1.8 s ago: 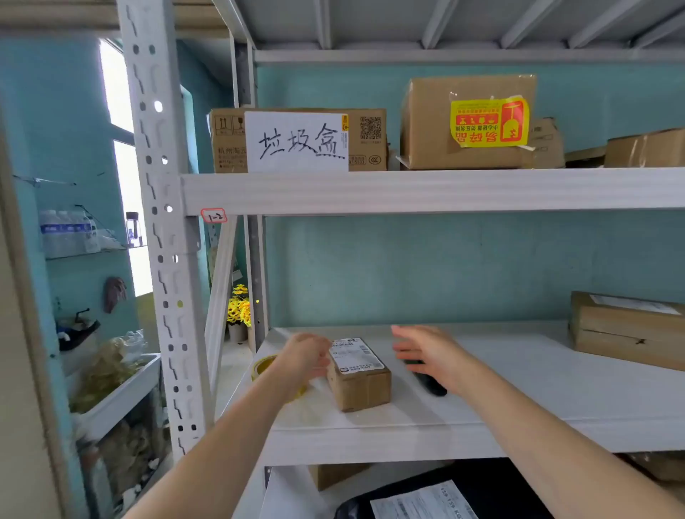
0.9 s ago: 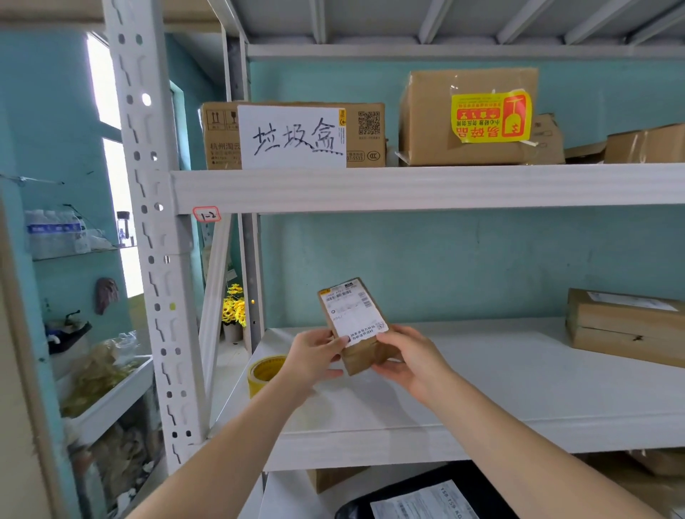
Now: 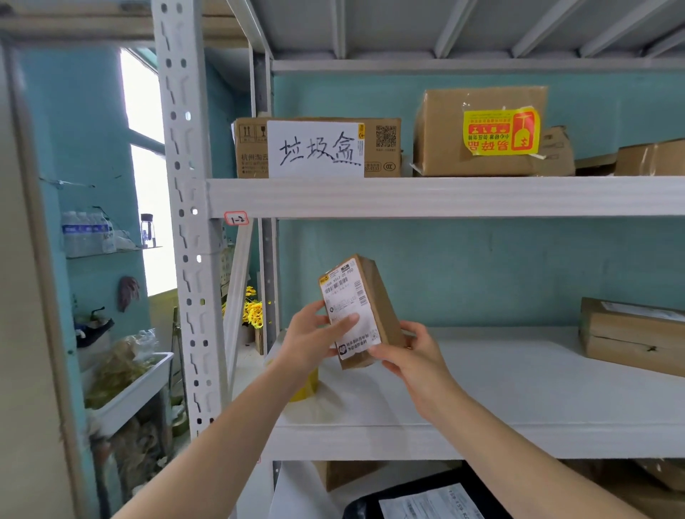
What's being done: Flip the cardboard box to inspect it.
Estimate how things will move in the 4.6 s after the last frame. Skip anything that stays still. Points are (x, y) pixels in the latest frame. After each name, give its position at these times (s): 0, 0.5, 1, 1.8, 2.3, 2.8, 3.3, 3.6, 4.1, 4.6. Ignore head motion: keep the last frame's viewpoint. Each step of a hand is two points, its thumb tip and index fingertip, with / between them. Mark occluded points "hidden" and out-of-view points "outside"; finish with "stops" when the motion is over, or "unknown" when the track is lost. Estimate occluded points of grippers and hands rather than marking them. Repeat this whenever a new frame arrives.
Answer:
small cardboard box with white label: (361, 310) (367, 310) (371, 316) (374, 324) (377, 319) (376, 330) (375, 318) (376, 335) (376, 362) (369, 366)
left hand: (357, 315)/(343, 301) (369, 323)/(355, 303) (366, 337)/(374, 318) (348, 323)/(354, 308) (347, 316)/(359, 302) (340, 294)/(342, 303) (335, 324)/(334, 327) (339, 330)/(338, 339) (352, 344)/(336, 367) (299, 346)/(306, 328)
right hand: (367, 350)/(388, 324) (387, 323)/(400, 310) (386, 336)/(367, 334) (408, 331)/(390, 328) (393, 352)/(371, 339) (396, 351)/(393, 333) (416, 313)/(419, 314) (417, 324)/(411, 333) (412, 338)/(410, 359) (416, 329)/(416, 345)

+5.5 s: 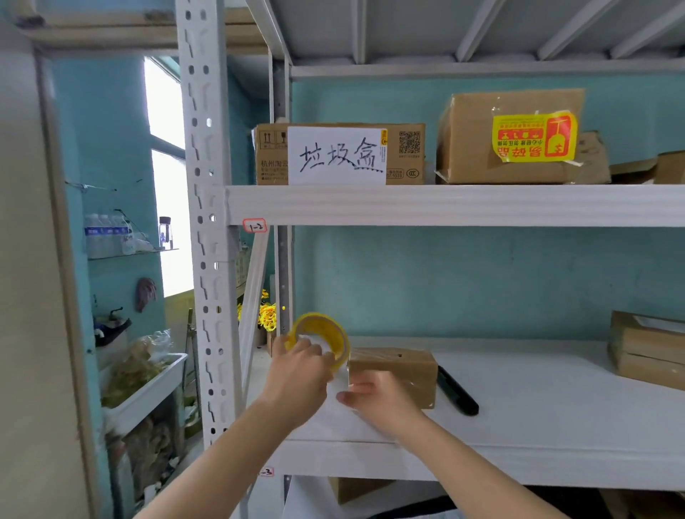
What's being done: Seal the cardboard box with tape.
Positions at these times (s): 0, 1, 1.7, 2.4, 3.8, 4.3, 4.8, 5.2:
yellowish roll of clear tape: (318, 342) (329, 372) (334, 368) (329, 333) (328, 330) (322, 347) (324, 362) (325, 363)
left hand: (323, 367)/(327, 360) (358, 362)/(341, 351) (328, 332)/(321, 334) (312, 295)/(301, 299) (335, 322)/(290, 293) (334, 337)/(295, 308) (346, 348)/(309, 328) (346, 347)/(301, 332)
right hand: (331, 397)/(343, 390) (389, 360)/(386, 360) (390, 362)/(393, 355) (404, 334)/(405, 349) (442, 352)/(453, 359) (440, 363)/(438, 359) (444, 375)/(440, 376) (414, 320)/(417, 313)

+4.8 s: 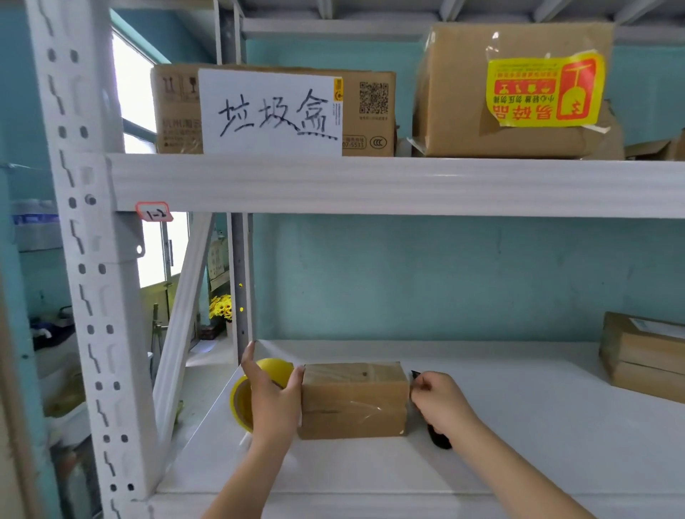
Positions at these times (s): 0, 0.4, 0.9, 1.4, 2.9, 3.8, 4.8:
small cardboard box with white label: (353, 400) (353, 400) (358, 404) (353, 385) (386, 405) (354, 390) (366, 416)
yellowish roll of clear tape: (263, 394) (267, 394) (270, 389) (263, 351) (318, 358) (235, 375) (264, 403)
left hand: (303, 366)/(257, 340) (302, 365)/(247, 346) (306, 365)/(257, 341) (288, 321)/(202, 304) (332, 319)/(277, 307) (256, 330)/(203, 312) (303, 375)/(278, 347)
right hand: (421, 396)/(416, 399) (385, 331)/(391, 320) (313, 436)/(300, 351) (310, 376)/(327, 321) (345, 395)/(359, 351) (365, 400)/(381, 348) (312, 446)/(317, 374)

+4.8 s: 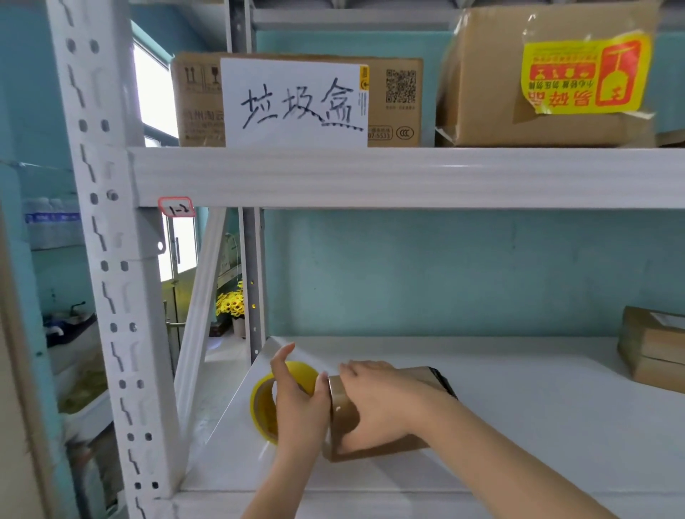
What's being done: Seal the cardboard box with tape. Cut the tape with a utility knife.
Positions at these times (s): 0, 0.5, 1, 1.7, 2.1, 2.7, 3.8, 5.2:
small cardboard box with white label: (385, 413) (388, 404) (390, 385) (389, 401) (396, 401) (385, 384) (385, 419) (407, 424)
yellowish roll of clear tape: (285, 401) (283, 390) (247, 379) (297, 401) (305, 395) (232, 380) (278, 409) (268, 412)
black utility knife: (443, 382) (443, 382) (443, 382) (443, 382) (443, 382) (443, 382) (443, 382) (512, 409)
left hand: (323, 372)/(297, 344) (289, 352)/(226, 347) (267, 341)/(234, 318) (342, 358)/(311, 339) (325, 359)/(267, 343) (238, 345)/(201, 317) (324, 387)/(284, 342) (307, 386)/(254, 349)
right hand: (335, 444)/(337, 371) (324, 430)/(326, 360) (366, 375)/(382, 330) (386, 383)/(375, 302) (361, 408)/(355, 322) (394, 380)/(406, 329) (349, 459)/(338, 366) (492, 393)/(510, 403)

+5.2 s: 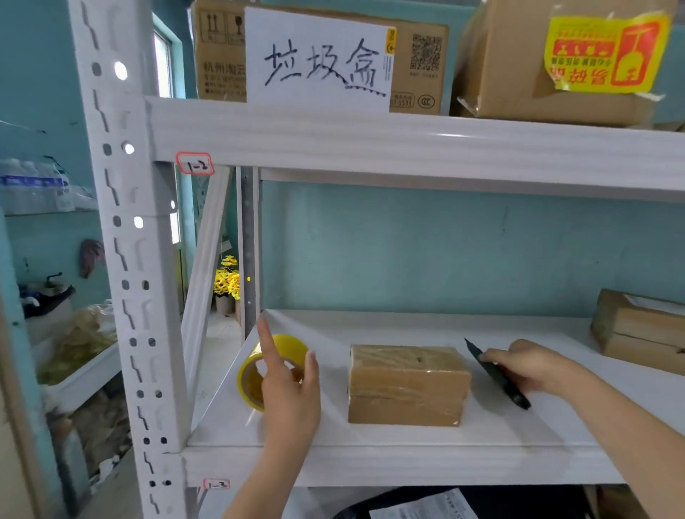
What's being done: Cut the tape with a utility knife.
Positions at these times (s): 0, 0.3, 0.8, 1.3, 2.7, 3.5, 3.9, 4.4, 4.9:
yellowish roll of clear tape: (274, 372) (275, 369) (274, 367) (273, 362) (271, 358) (299, 326) (305, 327) (287, 323) (285, 326)
black utility knife: (499, 375) (493, 339) (372, 373) (360, 381) (420, 326) (506, 399) stops
left hand: (310, 350)/(261, 313) (312, 374)/(316, 329) (314, 361)/(316, 338) (311, 393)/(313, 372) (304, 353)/(307, 337) (338, 338)/(340, 325) (349, 344)/(344, 314) (335, 340)/(331, 303) (332, 346)/(329, 310)
right hand: (480, 361)/(496, 371) (464, 331)/(469, 333) (356, 349)/(360, 345) (337, 348)/(342, 367) (388, 312)/(372, 314) (397, 290)/(400, 323) (346, 315)/(362, 344) (344, 324)/(360, 332) (349, 352)/(346, 314)

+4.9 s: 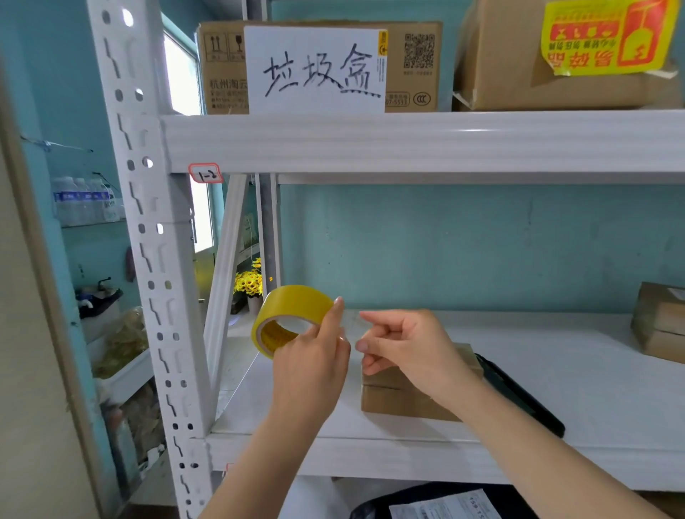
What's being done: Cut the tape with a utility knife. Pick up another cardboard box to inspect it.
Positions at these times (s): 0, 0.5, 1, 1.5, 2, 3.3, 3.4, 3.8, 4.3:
small cardboard box with white label: (418, 383) (418, 383) (418, 383) (418, 383) (423, 379) (395, 366) (392, 364) (400, 368) (398, 369)
yellowish roll of clear tape: (293, 322) (293, 335) (296, 350) (294, 368) (291, 364) stops
left hand: (342, 342)/(339, 307) (338, 350)/(334, 309) (311, 355)/(296, 289) (297, 369)/(317, 320) (377, 345)/(365, 326) (372, 345)/(391, 353) (370, 351)/(386, 354) (368, 350)/(386, 347) (379, 289)/(398, 282)
right hand: (357, 347)/(355, 311) (343, 357)/(344, 333) (437, 324)/(432, 307) (436, 353)/(436, 316) (455, 326)/(453, 319) (367, 408)/(388, 368) (362, 403)/(376, 367) (419, 343)/(414, 340) (475, 288)/(468, 286)

